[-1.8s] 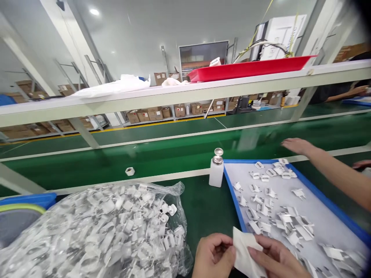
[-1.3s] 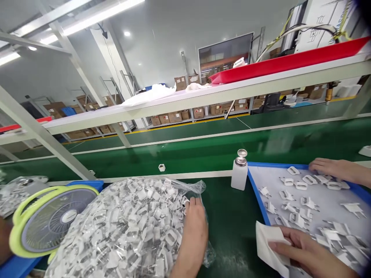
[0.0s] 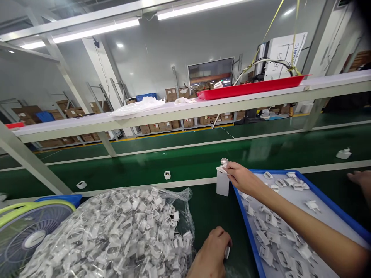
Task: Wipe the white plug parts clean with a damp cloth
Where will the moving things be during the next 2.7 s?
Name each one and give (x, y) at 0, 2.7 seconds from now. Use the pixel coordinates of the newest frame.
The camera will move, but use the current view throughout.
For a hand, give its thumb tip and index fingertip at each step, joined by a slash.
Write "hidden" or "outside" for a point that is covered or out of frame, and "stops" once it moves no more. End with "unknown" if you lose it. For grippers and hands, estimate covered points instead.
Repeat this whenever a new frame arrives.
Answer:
white wiping cloth: (222, 169) (244, 266)
white plastic plug part: (227, 252) (235, 255)
left hand: (217, 264)/(233, 252) (223, 258)/(236, 250)
right hand: (225, 175)/(225, 173) outside/(237, 252)

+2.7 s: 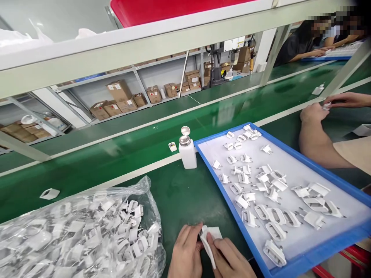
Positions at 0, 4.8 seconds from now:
white plastic plug part: (203, 231) (212, 250)
left hand: (192, 239)/(204, 225) (217, 259)/(218, 241)

